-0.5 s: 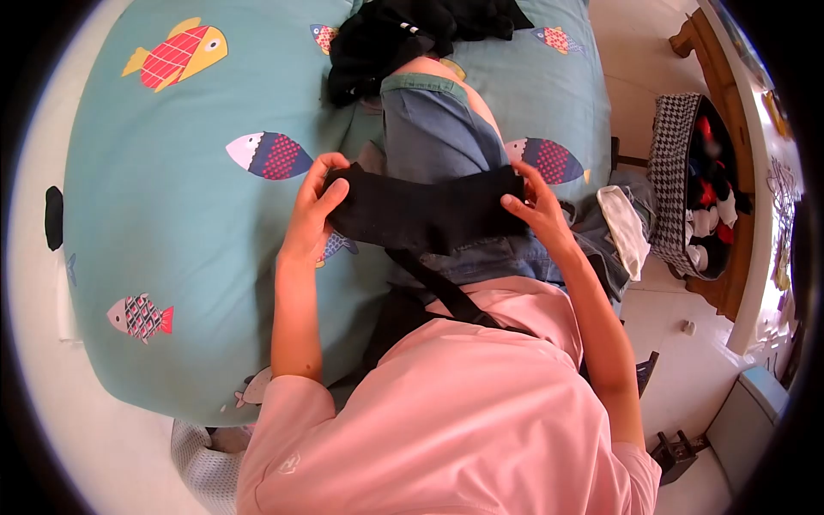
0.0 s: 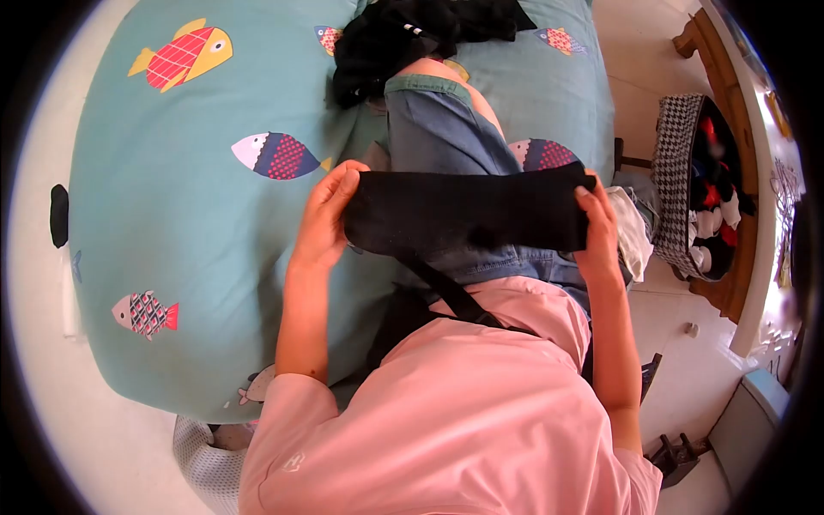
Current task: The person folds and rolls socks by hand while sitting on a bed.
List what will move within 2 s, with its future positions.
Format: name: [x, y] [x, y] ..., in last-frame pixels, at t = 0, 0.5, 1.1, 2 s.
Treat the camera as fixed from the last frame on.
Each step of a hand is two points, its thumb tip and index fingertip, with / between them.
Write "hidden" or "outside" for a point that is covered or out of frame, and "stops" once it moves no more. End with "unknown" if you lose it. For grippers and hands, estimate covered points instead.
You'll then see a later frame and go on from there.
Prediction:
black sock: [466, 210] [544, 228] [535, 246] [581, 213]
left hand: [352, 172]/[368, 174] [372, 220]/[372, 211] [381, 237]/[350, 241] [543, 328]/[566, 289]
right hand: [579, 189]/[571, 171] [687, 305]/[686, 277] [686, 329]/[683, 304] [626, 163]/[602, 152]

